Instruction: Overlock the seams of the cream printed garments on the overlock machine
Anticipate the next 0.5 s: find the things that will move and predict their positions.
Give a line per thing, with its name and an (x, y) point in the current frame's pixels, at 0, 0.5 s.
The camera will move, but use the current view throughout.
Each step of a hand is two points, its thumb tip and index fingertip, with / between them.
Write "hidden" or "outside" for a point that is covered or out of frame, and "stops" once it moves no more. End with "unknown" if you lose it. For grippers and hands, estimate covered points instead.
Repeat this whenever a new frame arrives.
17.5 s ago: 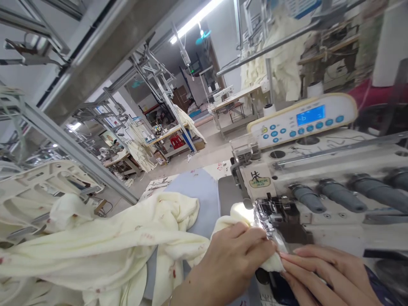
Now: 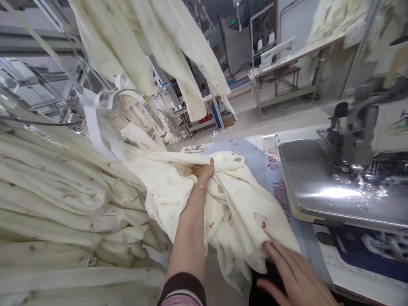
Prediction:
cream printed garment: (214, 196) (204, 206)
left hand: (216, 164)/(210, 163) (265, 232)/(265, 211)

